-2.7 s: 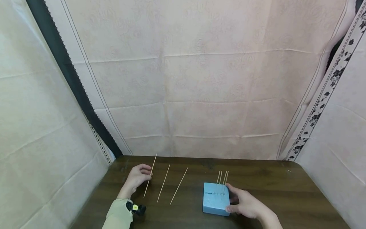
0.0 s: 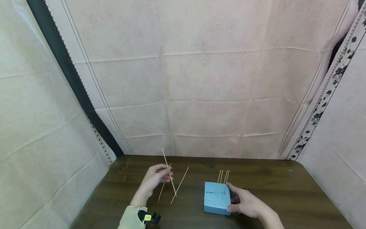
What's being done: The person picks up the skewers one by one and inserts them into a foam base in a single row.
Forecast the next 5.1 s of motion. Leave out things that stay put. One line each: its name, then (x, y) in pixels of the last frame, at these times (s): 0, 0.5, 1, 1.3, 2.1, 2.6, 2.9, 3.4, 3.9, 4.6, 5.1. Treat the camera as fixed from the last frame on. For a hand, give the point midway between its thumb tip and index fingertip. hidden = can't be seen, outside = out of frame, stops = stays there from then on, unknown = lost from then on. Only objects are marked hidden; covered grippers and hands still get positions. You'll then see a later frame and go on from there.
thin wooden skewer: (169, 172) (177, 174) (184, 176) (187, 176) (202, 173) (206, 173) (207, 174) (210, 174) (211, 176) (213, 178) (213, 179)
left hand: (170, 169) (177, 172) (183, 172) (187, 173) (203, 172) (207, 172) (208, 172) (210, 173) (212, 175) (214, 179) (214, 180)

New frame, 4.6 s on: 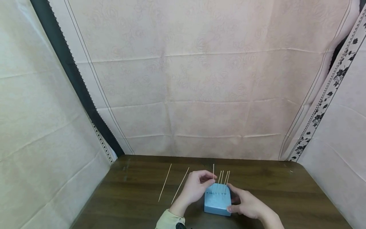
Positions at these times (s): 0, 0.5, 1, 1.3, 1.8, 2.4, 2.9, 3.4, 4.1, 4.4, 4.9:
left hand: (215, 179) (214, 181) (215, 181) (215, 182) (216, 183) (216, 184) (216, 182) (213, 181) (198, 192) (188, 189) (170, 177)

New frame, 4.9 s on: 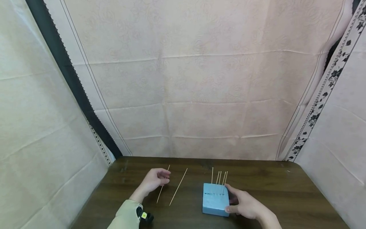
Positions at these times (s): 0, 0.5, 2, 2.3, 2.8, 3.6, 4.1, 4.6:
thin wooden skewer: (163, 184) (163, 184) (161, 186) (160, 185) (159, 184) (159, 180) (161, 177) (168, 175)
left hand: (168, 178) (166, 178) (163, 180) (163, 180) (162, 179) (161, 170) (162, 168) (167, 167)

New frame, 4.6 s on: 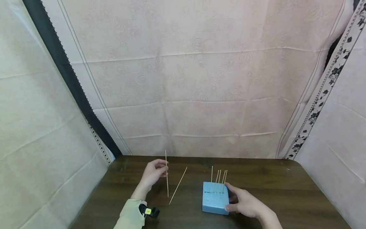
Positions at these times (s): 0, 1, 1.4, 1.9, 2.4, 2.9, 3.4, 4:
thin wooden skewer: (167, 174) (178, 173) (183, 173) (188, 173) (194, 173) (201, 174) (203, 175) (204, 176)
left hand: (167, 166) (177, 167) (182, 167) (187, 168) (193, 169) (200, 169) (202, 170) (205, 172)

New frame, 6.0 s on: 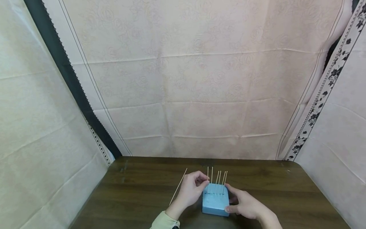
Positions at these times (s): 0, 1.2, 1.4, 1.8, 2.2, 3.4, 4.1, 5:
left hand: (208, 181) (206, 176) (202, 174) (197, 172) (191, 173) (182, 179) (181, 182) (179, 184)

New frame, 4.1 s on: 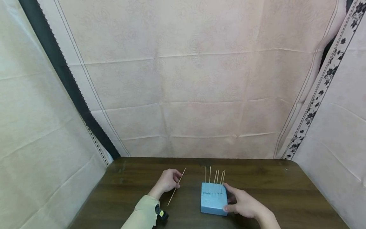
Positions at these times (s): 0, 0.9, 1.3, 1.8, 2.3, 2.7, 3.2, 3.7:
thin wooden skewer: (176, 187) (176, 187) (178, 183) (187, 173) (195, 171) (200, 174) (202, 177) (204, 180)
left hand: (179, 182) (177, 184) (179, 182) (187, 170) (196, 171) (200, 174) (202, 178) (204, 182)

